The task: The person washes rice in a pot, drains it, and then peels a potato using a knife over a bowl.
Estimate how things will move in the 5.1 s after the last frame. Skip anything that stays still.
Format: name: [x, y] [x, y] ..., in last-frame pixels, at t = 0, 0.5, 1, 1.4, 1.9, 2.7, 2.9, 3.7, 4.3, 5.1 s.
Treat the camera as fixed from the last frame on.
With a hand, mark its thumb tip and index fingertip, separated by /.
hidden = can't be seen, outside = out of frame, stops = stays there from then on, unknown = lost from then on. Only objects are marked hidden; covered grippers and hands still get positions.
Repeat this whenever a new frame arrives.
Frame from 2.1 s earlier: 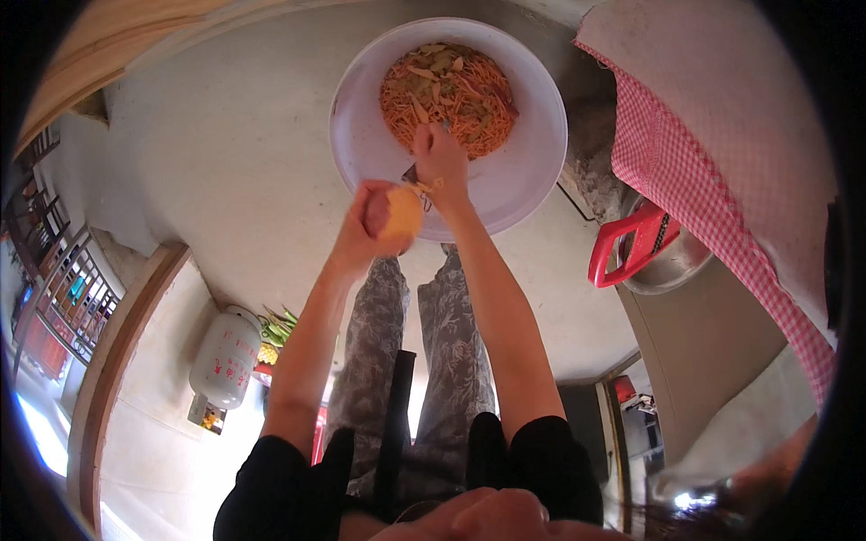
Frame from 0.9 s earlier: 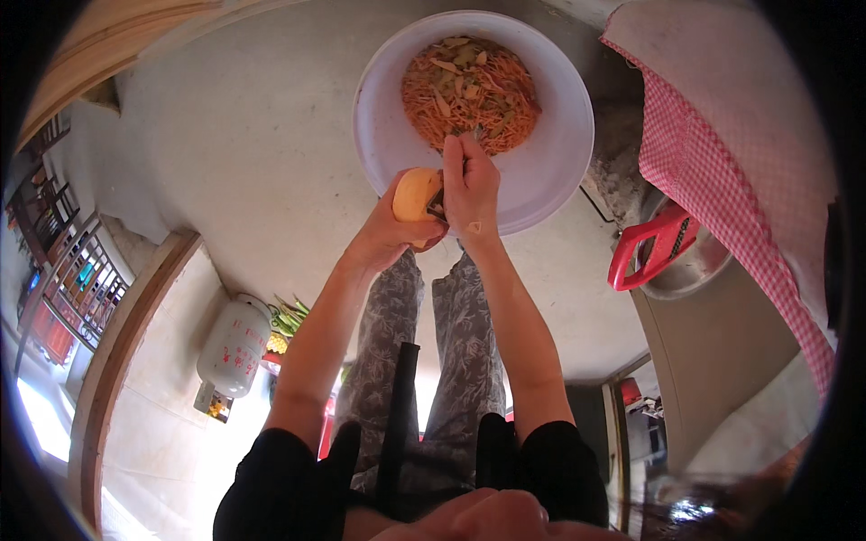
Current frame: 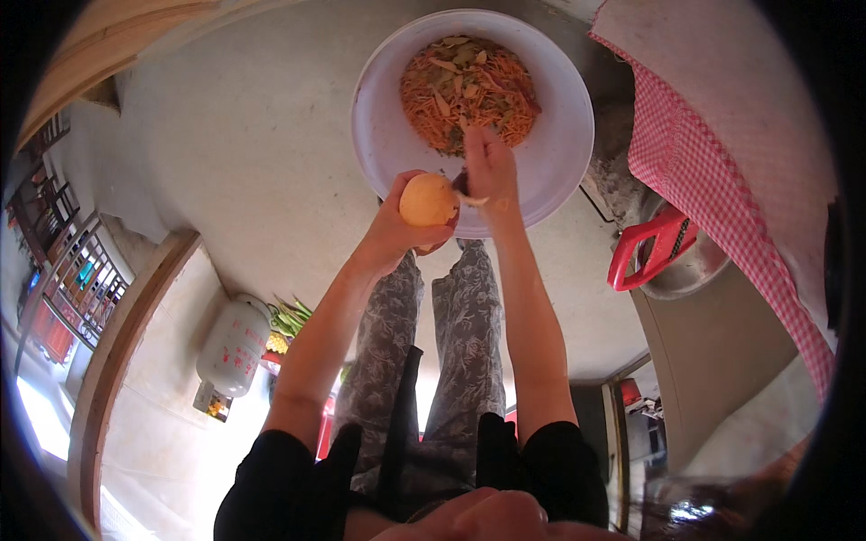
sweet potato: [429, 203] [431, 208] [422, 199] [420, 198] [424, 205] [418, 213] [430, 231] [423, 211] [417, 208] [431, 232]
small metal peeler knife: [463, 180] [466, 161] [441, 205] [479, 169] [479, 170] [467, 181] [463, 168] [474, 173] [467, 181] [460, 177]
left hand: [450, 233]/[434, 181] [443, 235]/[430, 182] [445, 239]/[434, 168] [436, 230]/[428, 172] [428, 242]/[431, 175] [433, 254]/[431, 185] [441, 268]/[445, 192] [434, 251]/[433, 186] [438, 240]/[431, 184] [446, 269]/[448, 202]
right hand: [470, 130]/[468, 147] [471, 129]/[470, 143] [460, 147]/[456, 159] [490, 137]/[476, 150] [491, 137]/[479, 153] [474, 141]/[461, 154] [474, 141]/[473, 154] [488, 139]/[483, 150] [483, 138]/[476, 146] [477, 135]/[471, 149]

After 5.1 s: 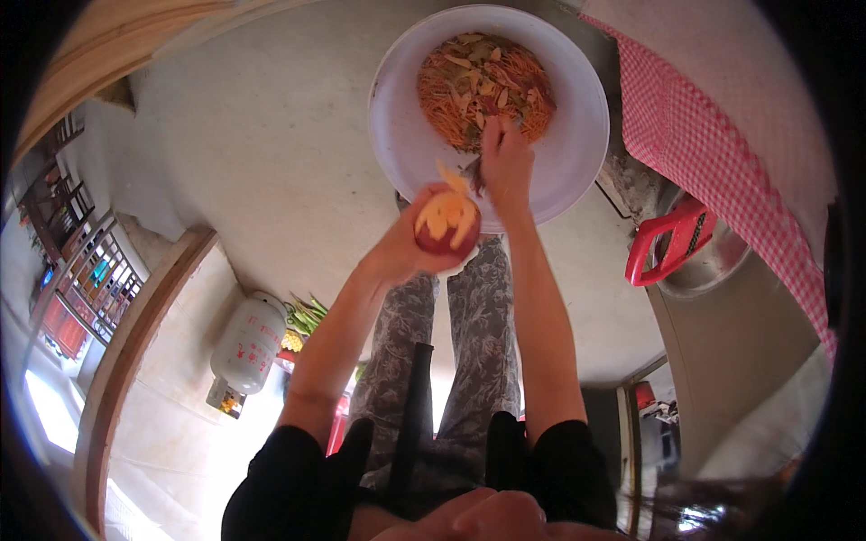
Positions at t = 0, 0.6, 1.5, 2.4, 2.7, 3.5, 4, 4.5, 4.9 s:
sweet potato: [448, 225] [462, 227] [446, 206] [431, 201] [450, 211] [451, 229] [439, 209] [441, 214] [447, 205]
small metal peeler knife: [476, 172] [499, 169] [460, 216] [494, 183] [515, 167] [470, 177] [490, 176] [488, 176] [492, 166]
left hand: [463, 261]/[465, 195] [457, 250]/[461, 185] [465, 242]/[459, 182] [450, 227]/[438, 177] [459, 232]/[457, 183] [455, 248]/[460, 199] [465, 246]/[448, 184] [465, 245]/[446, 192] [468, 236]/[451, 184]
right hand: [493, 130]/[487, 145] [508, 134]/[507, 149] [476, 156]/[478, 163] [505, 141]/[500, 151] [521, 132]/[512, 139] [477, 135]/[478, 158] [504, 142]/[498, 155] [497, 135]/[496, 147] [507, 131]/[501, 147]

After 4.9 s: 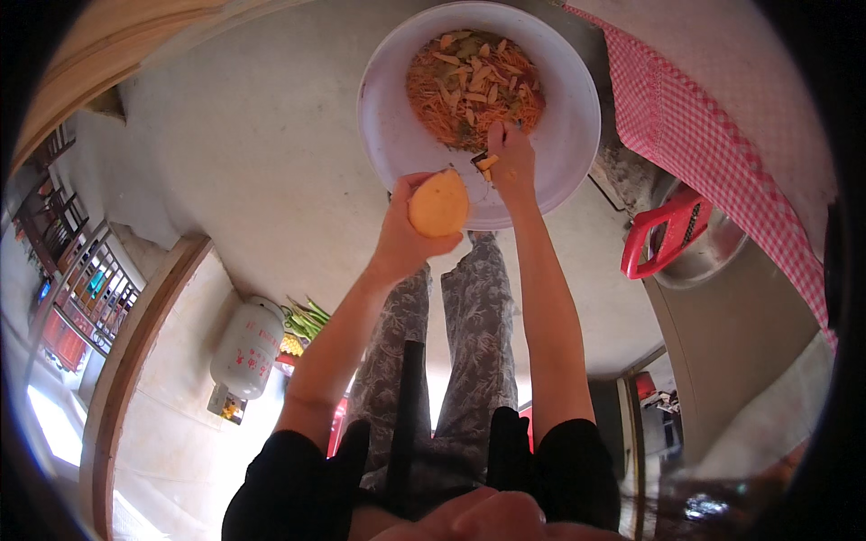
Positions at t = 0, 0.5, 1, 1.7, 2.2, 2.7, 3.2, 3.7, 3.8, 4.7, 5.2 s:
sweet potato: [438, 204] [455, 215] [439, 203] [428, 208] [429, 197] [428, 200] [436, 212] [444, 221] [422, 204] [429, 211] [433, 224]
small metal peeler knife: [483, 162] [482, 161] [482, 164] [451, 203] [455, 200] [457, 193] [465, 199] [487, 166] [480, 166] [454, 185] [461, 168]
left hand: [461, 234]/[441, 183] [467, 248]/[454, 183] [443, 234]/[447, 178] [432, 224]/[446, 183] [445, 225]/[436, 172] [448, 229]/[433, 168] [434, 233]/[443, 184] [444, 243]/[443, 189] [433, 228]/[434, 182] [450, 243]/[442, 187] [442, 257]/[454, 195]
right hand: [497, 127]/[491, 143] [488, 128]/[488, 138] [500, 125]/[492, 139] [469, 133]/[467, 154] [472, 141]/[469, 155] [473, 143]/[469, 144] [482, 145]/[476, 161] [495, 130]/[489, 145] [495, 133]/[489, 147] [473, 136]/[476, 147] [475, 133]/[474, 150]

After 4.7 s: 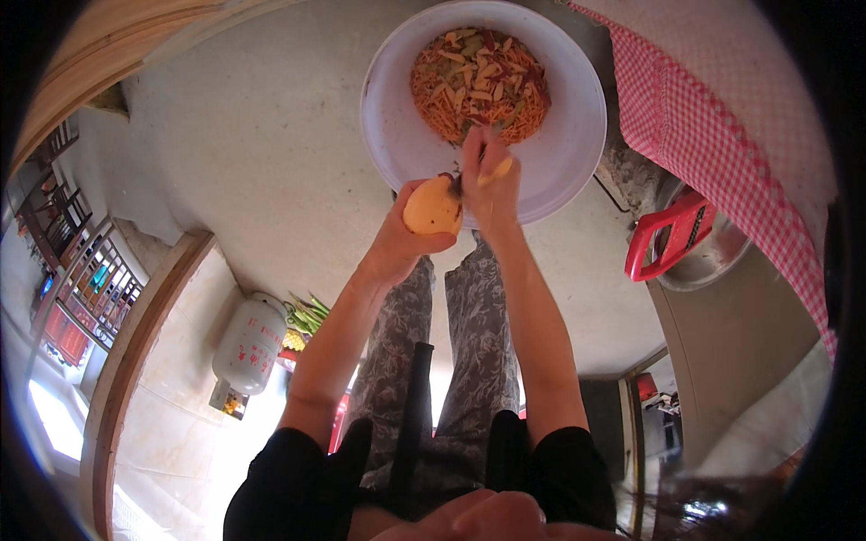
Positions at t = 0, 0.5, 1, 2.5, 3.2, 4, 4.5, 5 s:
sweet potato: [433, 210] [436, 223] [428, 207] [429, 221] [439, 244] [308, 386] [447, 423] [487, 440]
small metal peeler knife: [459, 184] [466, 168] [444, 204] [466, 217] [457, 192] [565, 114] [403, 276] [316, 365]
left hand: [453, 243]/[446, 186] [445, 256]/[458, 195] [455, 238]/[443, 179] [409, 202]/[443, 185] [411, 211]/[440, 212] [288, 388]/[301, 366] [442, 432]/[454, 422] [481, 445]/[485, 436]
right hand: [478, 135]/[481, 146] [480, 132]/[479, 149] [461, 143]/[465, 155] [472, 153]/[473, 175] [463, 144]/[470, 155] [548, 95]/[560, 86] [393, 33]/[395, 35] [312, 366]/[315, 363]

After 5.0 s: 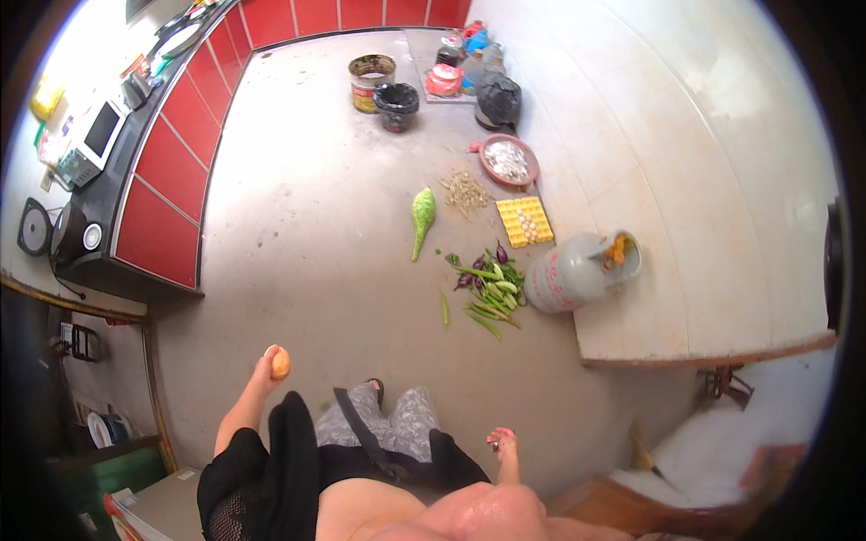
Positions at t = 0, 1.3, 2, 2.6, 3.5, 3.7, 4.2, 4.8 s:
sweet potato: [279, 364] [240, 162] [253, 116] outside outside outside outside outside
small metal peeler knife: [495, 444] hidden [350, 12] outside outside outside stops
left hand: [276, 349]/[279, 353] [238, 152]/[241, 160] [246, 113]/[251, 116] outside outside outside outside outside
right hand: [500, 436]/[497, 431] [428, 157]/[426, 156] [353, 8]/[352, 11] outside outside outside stops

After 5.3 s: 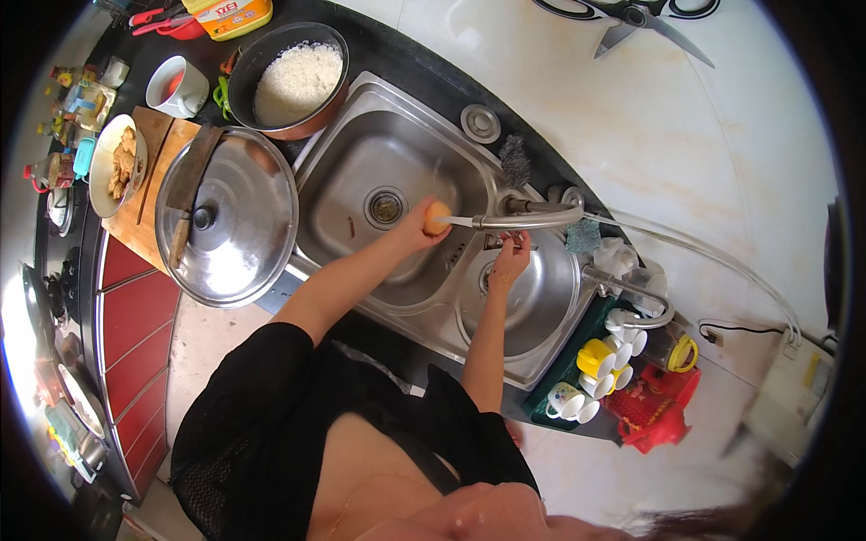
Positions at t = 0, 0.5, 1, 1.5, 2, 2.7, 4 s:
sweet potato: [436, 218] [368, 214] [395, 225] [441, 212] [431, 209] [425, 209] [424, 228]
small metal peeler knife: [498, 242] [417, 229] hidden hidden hidden hidden hidden
left hand: [432, 197]/[439, 207] [385, 211]/[362, 204] [394, 203]/[402, 209] [437, 191]/[450, 201] [422, 188]/[443, 197] [422, 185]/[427, 184] [429, 199]/[432, 207]
right hand: [508, 239]/[516, 228] [417, 206]/[412, 201] [435, 219]/[435, 200] [552, 232]/[560, 222] [548, 238]/[554, 235] [446, 195]/[438, 187] [436, 220]/[434, 212]

